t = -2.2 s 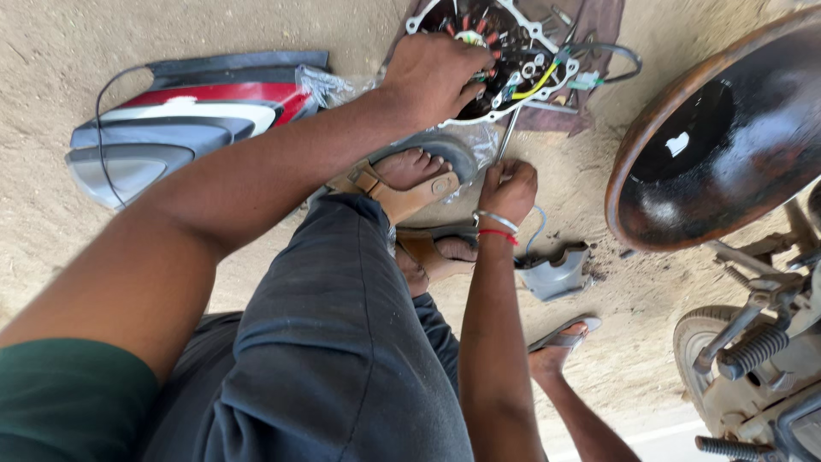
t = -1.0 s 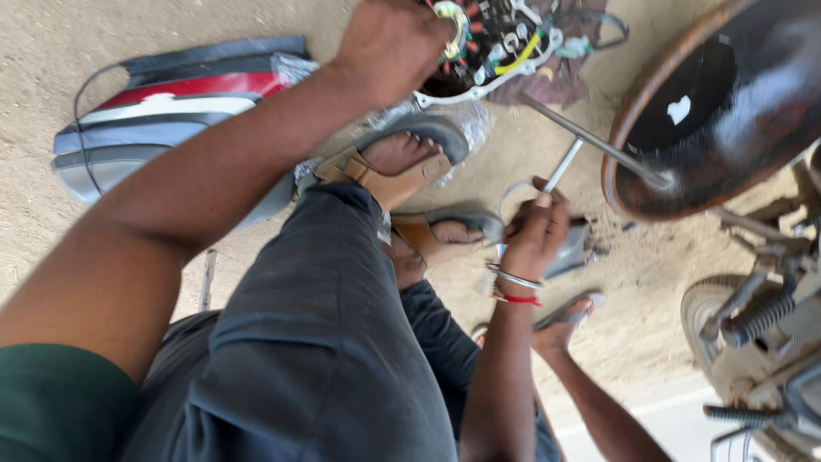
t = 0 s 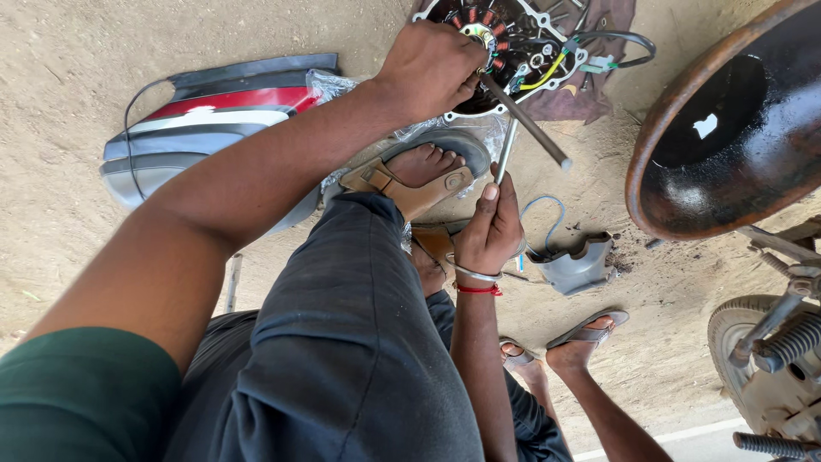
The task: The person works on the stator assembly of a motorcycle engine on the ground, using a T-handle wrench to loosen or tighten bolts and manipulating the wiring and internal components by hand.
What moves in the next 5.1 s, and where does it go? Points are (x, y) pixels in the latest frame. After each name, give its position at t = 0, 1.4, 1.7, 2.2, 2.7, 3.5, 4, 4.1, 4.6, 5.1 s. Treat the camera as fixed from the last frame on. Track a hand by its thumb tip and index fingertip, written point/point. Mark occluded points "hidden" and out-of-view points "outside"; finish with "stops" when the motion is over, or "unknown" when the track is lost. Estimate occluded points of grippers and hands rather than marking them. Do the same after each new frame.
metal T-handle wrench: (511, 133) (503, 134) (585, 193) (534, 235) (515, 198) (522, 163) (512, 174) (505, 168) (487, 169) (531, 173)
engine cover with copper stator and wires: (495, 49) (497, 52) (489, 44) (432, 51) stops
left hand: (466, 80)/(464, 72) (468, 84)/(466, 72) (461, 80)/(463, 65) (502, 165)/(481, 219) (497, 123)/(509, 154) (486, 87)/(496, 117) (461, 87)/(472, 130) (440, 93)/(433, 141) (502, 178)/(515, 214) (529, 140)/(560, 183)
right hand: (493, 185)/(503, 164) (490, 189)/(502, 171) (522, 203)/(514, 189) (708, 379)/(590, 374) (617, 292)/(557, 314) (691, 245)/(560, 242) (498, 270)/(549, 196) (498, 247)/(551, 178) (567, 247)/(625, 176) (632, 254)/(655, 282)

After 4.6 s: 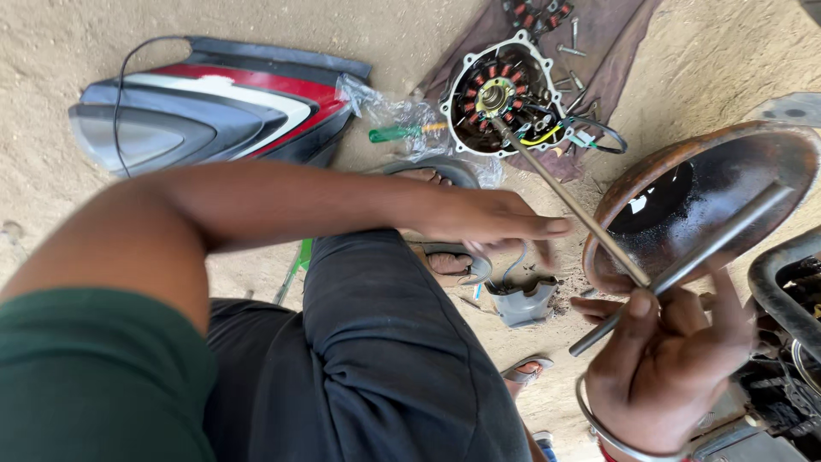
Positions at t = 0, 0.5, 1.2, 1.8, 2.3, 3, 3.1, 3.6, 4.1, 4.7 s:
metal T-handle wrench: (588, 221) (578, 226) (575, 220) (575, 222) (573, 224) (581, 255) (587, 256) (584, 248) (580, 241) (581, 247)
left hand: (550, 224)/(541, 254) (585, 201)/(597, 239) (584, 196)/(587, 230) (585, 197)/(592, 232) (581, 199)/(589, 235) (596, 219)/(588, 254) (596, 224)/(592, 257) (595, 218)/(592, 254) (592, 211)/(586, 247) (589, 215)/(588, 253)
right hand: (645, 293)/(705, 254) (652, 306)/(661, 329) (648, 310)/(664, 300) (668, 338)/(681, 311) (644, 324)/(659, 310) (658, 362)/(654, 338) (637, 337)/(682, 315) (666, 341)/(665, 326) (661, 336)/(702, 300) (667, 324)/(697, 289)

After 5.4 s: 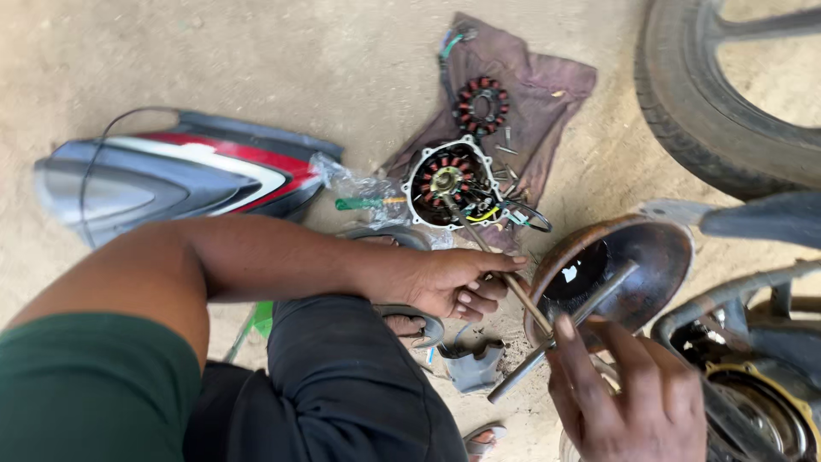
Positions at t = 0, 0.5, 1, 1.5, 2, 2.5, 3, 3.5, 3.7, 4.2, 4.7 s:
metal T-handle wrench: (516, 287) (518, 284) (514, 285) (516, 274) (512, 279) (533, 370) (593, 385) (624, 370) (627, 406) (591, 359) (589, 352)
left hand: (521, 261)/(517, 293) (520, 258)/(523, 290) (518, 262)/(516, 290) (516, 259)/(513, 287) (522, 256)/(526, 287) (511, 341)/(506, 359) (547, 310)/(552, 344) (562, 378)/(573, 350) (577, 384)/(585, 369) (576, 359)/(590, 341) (568, 356)/(578, 342)
right hand: (562, 359)/(572, 327) (594, 359)/(602, 358) (566, 340)/(579, 359) (558, 335)/(582, 338) (574, 325)/(568, 352) (579, 424)/(580, 406) outside (653, 422)/(657, 454) (698, 450)/(708, 429) (593, 418)/(608, 412) (625, 425)/(646, 395)

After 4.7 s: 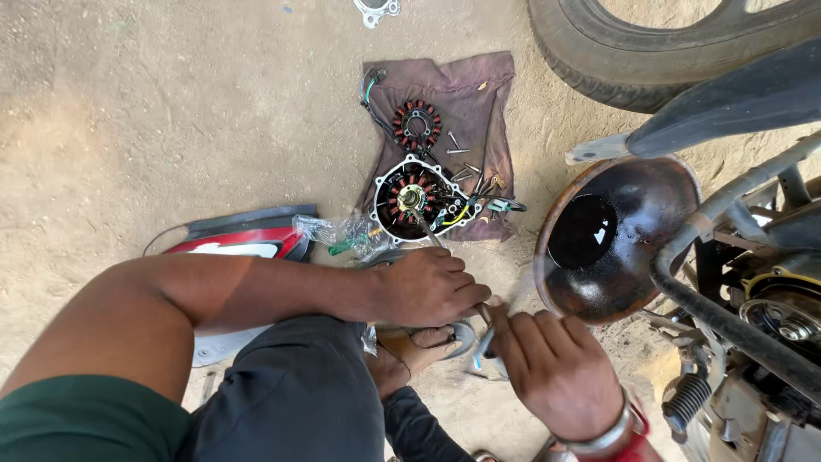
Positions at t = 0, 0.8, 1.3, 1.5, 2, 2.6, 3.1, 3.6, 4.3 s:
metal T-handle wrench: (472, 293) (462, 287) (452, 285) (460, 274) (457, 270) (462, 272) (463, 273) (451, 262) (460, 335)
engine cover with copper stator and wires: (418, 199) (418, 199) (418, 199) (418, 199) (418, 199) (418, 199) (418, 199) (405, 186) (410, 182)
left hand: (475, 305)/(476, 289) (475, 310)/(476, 289) (475, 309)/(469, 291) (480, 301)/(477, 282) (478, 300)/(478, 282) (482, 296)/(476, 279) (479, 296)/(477, 276) (428, 261)/(442, 240) (409, 215)/(432, 208)
right hand: (503, 344)/(508, 311) (513, 321)/(511, 300) (488, 338)/(526, 332) (515, 343)/(514, 312) (513, 338)/(505, 309) (499, 325)/(477, 308) (511, 313)/(498, 272) (494, 305)/(483, 276) (526, 336)/(520, 341)

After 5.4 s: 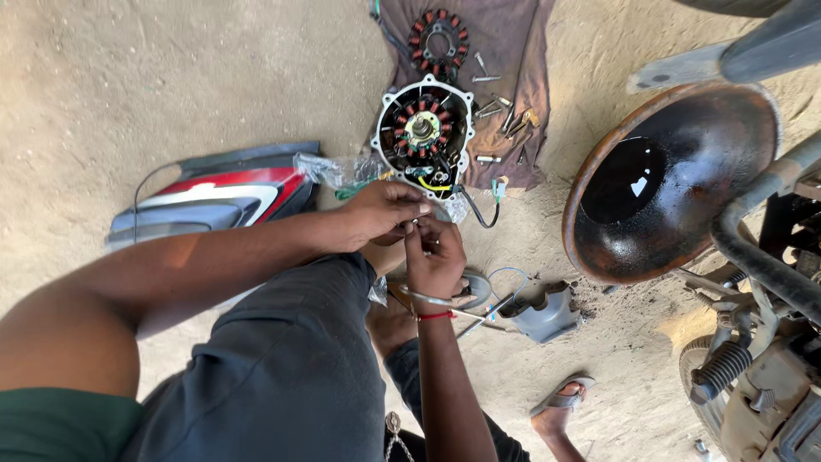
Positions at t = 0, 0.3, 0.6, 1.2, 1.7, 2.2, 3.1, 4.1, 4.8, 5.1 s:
handful of small silver bolts: (414, 223) hidden hidden hidden (413, 180) (422, 187) (423, 192) hidden hidden hidden
left hand: (426, 206)/(429, 205) (417, 195)/(422, 175) (407, 193)/(414, 170) (422, 172)/(423, 164) (409, 137)/(442, 155) (420, 155)/(450, 164) (418, 182)/(450, 168) (407, 181)/(405, 170) (405, 179)/(409, 167) (404, 173)/(402, 160)
right hand: (412, 226)/(420, 220) (440, 214)/(447, 210) (442, 197)/(451, 188) (434, 180)/(442, 168) (435, 202)/(444, 196) (426, 201)/(438, 181) (422, 203)/(436, 193) (430, 177)/(433, 167) (425, 175)/(432, 158) (424, 174)/(431, 167)

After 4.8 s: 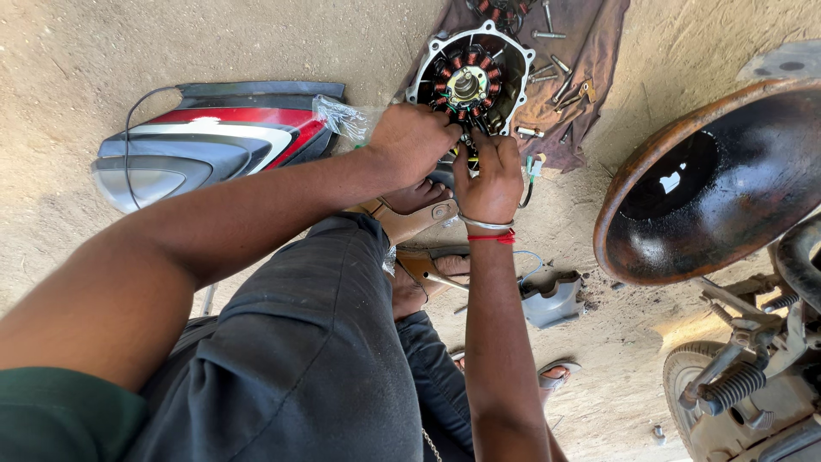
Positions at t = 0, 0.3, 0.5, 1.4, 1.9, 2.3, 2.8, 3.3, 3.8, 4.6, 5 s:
left hand: (437, 150)/(443, 136) (438, 143)/(438, 127) (440, 141)/(438, 125) (446, 145)/(438, 125) (446, 149)/(442, 127) (424, 107)/(454, 142) (421, 108)/(455, 144) (425, 121)/(454, 157) (437, 154)/(422, 165) (449, 139)/(430, 157) (448, 134)/(434, 156)
right hand: (464, 149)/(475, 130) (463, 148)/(473, 140) (469, 148)/(471, 137) (467, 149)/(467, 140) (463, 149)/(479, 121) (434, 179)/(440, 159) (440, 176)/(449, 171) (419, 192)/(436, 167) (466, 162)/(468, 161) (460, 165)/(470, 152) (466, 172)/(486, 156)

